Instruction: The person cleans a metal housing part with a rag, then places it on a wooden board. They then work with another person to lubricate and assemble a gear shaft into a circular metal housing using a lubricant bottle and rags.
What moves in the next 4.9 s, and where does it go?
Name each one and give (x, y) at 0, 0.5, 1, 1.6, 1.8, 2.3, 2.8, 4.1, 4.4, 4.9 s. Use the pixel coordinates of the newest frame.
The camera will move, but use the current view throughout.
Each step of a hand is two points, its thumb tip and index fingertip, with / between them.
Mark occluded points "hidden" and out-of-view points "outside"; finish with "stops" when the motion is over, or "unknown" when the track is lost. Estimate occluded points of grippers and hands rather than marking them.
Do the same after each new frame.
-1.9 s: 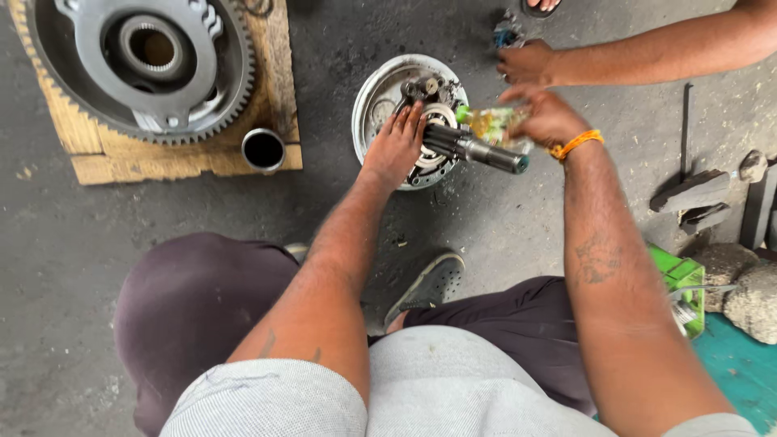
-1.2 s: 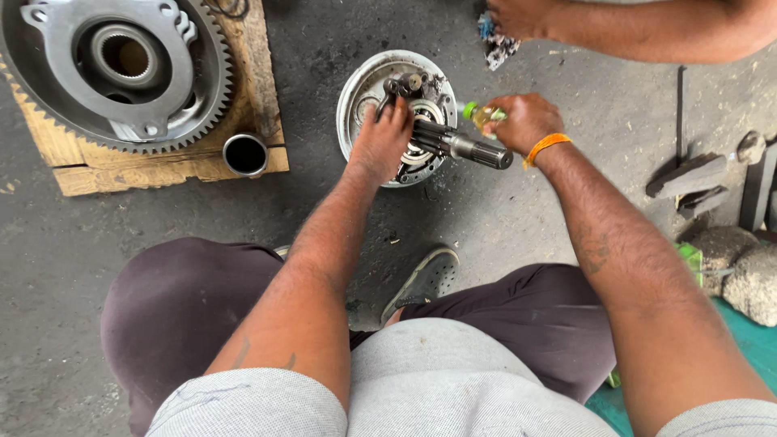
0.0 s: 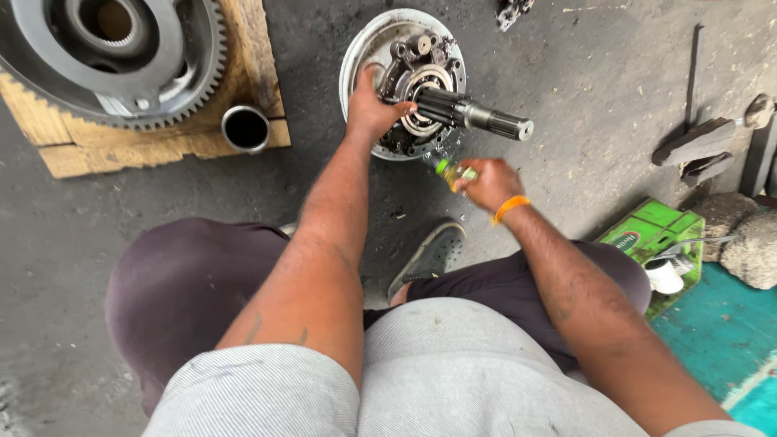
small plastic lubricant bottle with green cap: (456, 175) (448, 174) (439, 158) (462, 171) (455, 168) (444, 169) (436, 175) (446, 181) (471, 190) (463, 194)
left hand: (411, 114)/(383, 85) (398, 135)/(380, 116) (396, 106)/(384, 93) (416, 94)/(386, 88) (417, 70)/(386, 87) (423, 83)/(382, 61) (396, 89)/(391, 98) (402, 97)/(396, 112) (401, 104)/(387, 108) (405, 108)/(391, 103)
right hand: (457, 182)/(462, 164) (439, 177)/(445, 159) (433, 155)/(434, 144) (459, 161)/(456, 150) (454, 153)/(446, 152) (443, 151)/(432, 155) (437, 165)/(427, 161) (439, 174)/(435, 172) (465, 176)/(465, 174) (457, 183)/(456, 181)

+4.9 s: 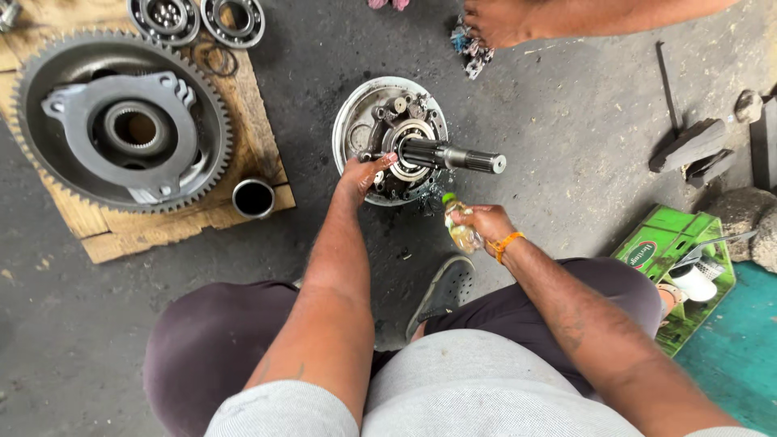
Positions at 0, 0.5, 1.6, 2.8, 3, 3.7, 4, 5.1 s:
small plastic lubricant bottle with green cap: (461, 225) (467, 221) (464, 227) (500, 157) stops
left hand: (395, 156)/(384, 153) (406, 158)/(391, 153) (403, 154)/(382, 142) (403, 147)/(374, 122) (398, 144)/(371, 116) (394, 145)/(378, 121) (391, 146)/(379, 128) (394, 148)/(372, 126)
right hand: (455, 215)/(455, 213) (453, 211)/(451, 211) (446, 221)/(446, 217) (474, 163)/(496, 160) (466, 177)/(487, 178) (432, 197)/(438, 178) (440, 171)/(436, 165) (429, 87)/(428, 86)

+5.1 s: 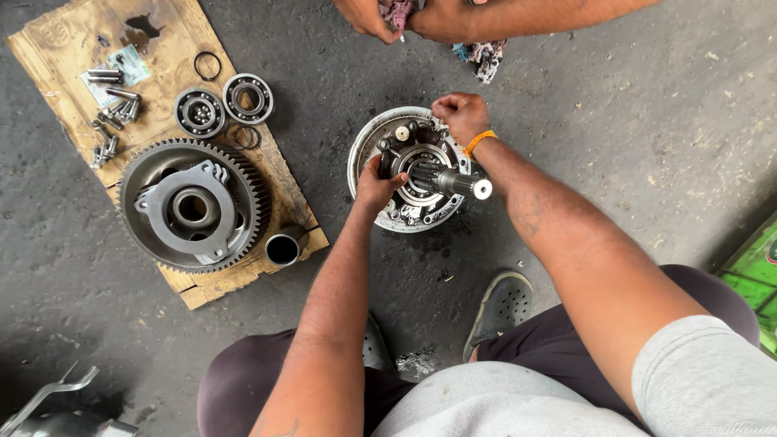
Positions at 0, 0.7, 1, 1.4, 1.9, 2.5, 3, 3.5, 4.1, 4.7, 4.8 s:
circular metal housing with splined gear shaft: (424, 174) (426, 172) (426, 171) (424, 174) (425, 173) (431, 175) (429, 138) (401, 138) (421, 168) (425, 198) (423, 204)
left hand: (409, 175)/(389, 156) (411, 176)/(385, 156) (413, 174)/(384, 153) (413, 180)/(391, 163) (411, 181)/(397, 168) (421, 183)/(410, 167) (431, 188)/(438, 160) (410, 200)/(419, 173) (423, 226)/(437, 196) (391, 198)/(352, 197) (395, 196)/(360, 195)
right hand: (437, 106)/(436, 105) (433, 138)/(437, 122) (444, 128)/(446, 124) (493, 104)/(496, 103) (443, 202)/(461, 190) (454, 220)/(462, 208) (411, 184)/(413, 163) (395, 155)/(392, 142) (482, 123)/(479, 100) (453, 190)/(475, 167) (466, 171)/(473, 170)

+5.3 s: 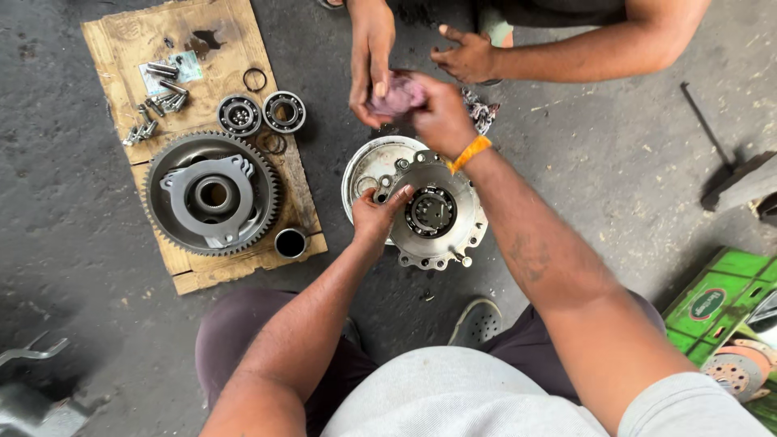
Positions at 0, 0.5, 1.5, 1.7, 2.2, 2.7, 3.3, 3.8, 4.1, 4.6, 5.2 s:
circular metal housing with splined gear shaft: (431, 211) (427, 208) (430, 202) (432, 196) (437, 195) (428, 202) (417, 189) (414, 183) (423, 208) (420, 207) (426, 201)
pink rag: (397, 97) (427, 155) (394, 175) (384, 171) (396, 175) (493, 129) (417, 134) (420, 113) (441, 174) (421, 152) (450, 151)
left hand: (410, 190)/(389, 190) (399, 170)/(385, 187) (362, 156)/(387, 188) (355, 152)/(387, 180) (362, 149)/(390, 187) (409, 170)/(387, 185) (404, 175)/(389, 168) (390, 165)/(378, 164) (381, 178)/(376, 172) (383, 157)/(383, 180) (390, 156)/(386, 185)
right hand: (409, 106)/(397, 73) (436, 162)/(422, 146) (407, 190)/(388, 169) (391, 194)/(377, 179) (399, 194)/(385, 171) (493, 104)/(481, 104) (415, 136)/(405, 128) (416, 134)/(407, 120) (455, 193)/(434, 185) (430, 161)/(419, 147) (471, 164)/(469, 164)

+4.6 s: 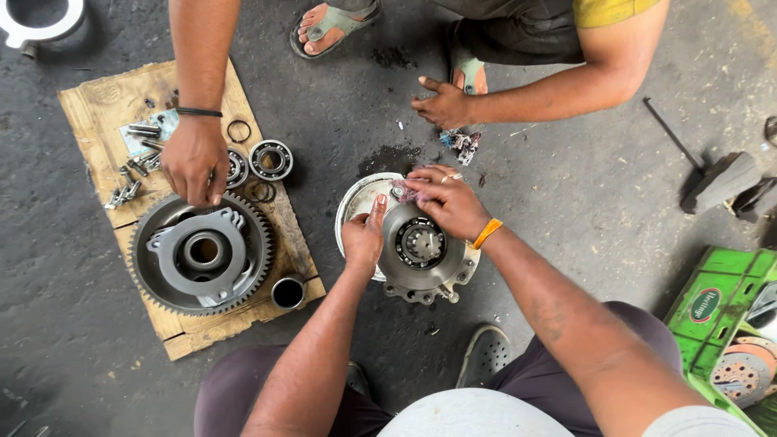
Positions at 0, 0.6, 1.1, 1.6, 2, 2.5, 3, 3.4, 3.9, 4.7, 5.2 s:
circular metal housing with splined gear shaft: (421, 244) (426, 237) (419, 229) (420, 230) (418, 230) (430, 234) (426, 214) (396, 212) (426, 236) (428, 233) (433, 231)
pink rag: (416, 189) (444, 185) (512, 184) (491, 184) (458, 216) (534, 213) (509, 230) (487, 246) (456, 267) (440, 187) (384, 210)
left hand: (381, 198)/(382, 220) (387, 196)/(385, 224) (380, 190)/(367, 228) (380, 193)/(377, 225) (378, 192)/(380, 220) (389, 197)/(384, 232) (383, 198)/(380, 200) (366, 205)/(361, 228) (382, 201)/(371, 214) (364, 194)/(381, 231) (363, 192)/(385, 221)
right hand: (429, 199)/(417, 186) (467, 197)/(465, 198) (510, 183)/(509, 175) (498, 172)/(493, 175) (475, 234)/(467, 217) (555, 210)/(553, 193) (276, 219)/(257, 215) (195, 228)/(179, 229) (456, 257)/(445, 248) (469, 199)/(458, 179) (395, 224)/(379, 201)

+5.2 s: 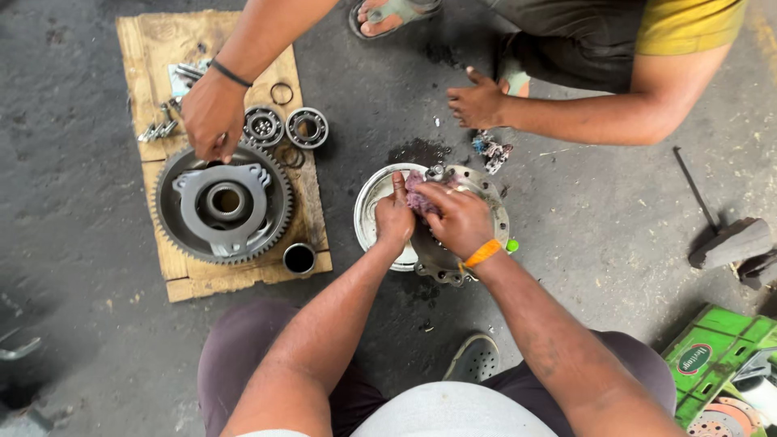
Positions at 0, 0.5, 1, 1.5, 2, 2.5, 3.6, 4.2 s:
pink rag: (421, 193) (445, 203) (420, 202) (425, 205) (465, 191) (558, 223) (543, 209) (518, 219)
left hand: (399, 175)/(412, 209) (397, 180)/(410, 214) (401, 180)/(417, 208) (408, 185)/(416, 216) (410, 176)/(411, 215) (426, 196)/(414, 220) (423, 182)/(412, 212) (419, 181)/(411, 214)
right hand: (429, 209)/(419, 183) (452, 202)/(441, 193) (426, 226)/(419, 192) (425, 222)/(418, 194) (477, 196)/(463, 171) (554, 223)/(556, 201) (532, 202)/(531, 180) (529, 199)/(522, 189)

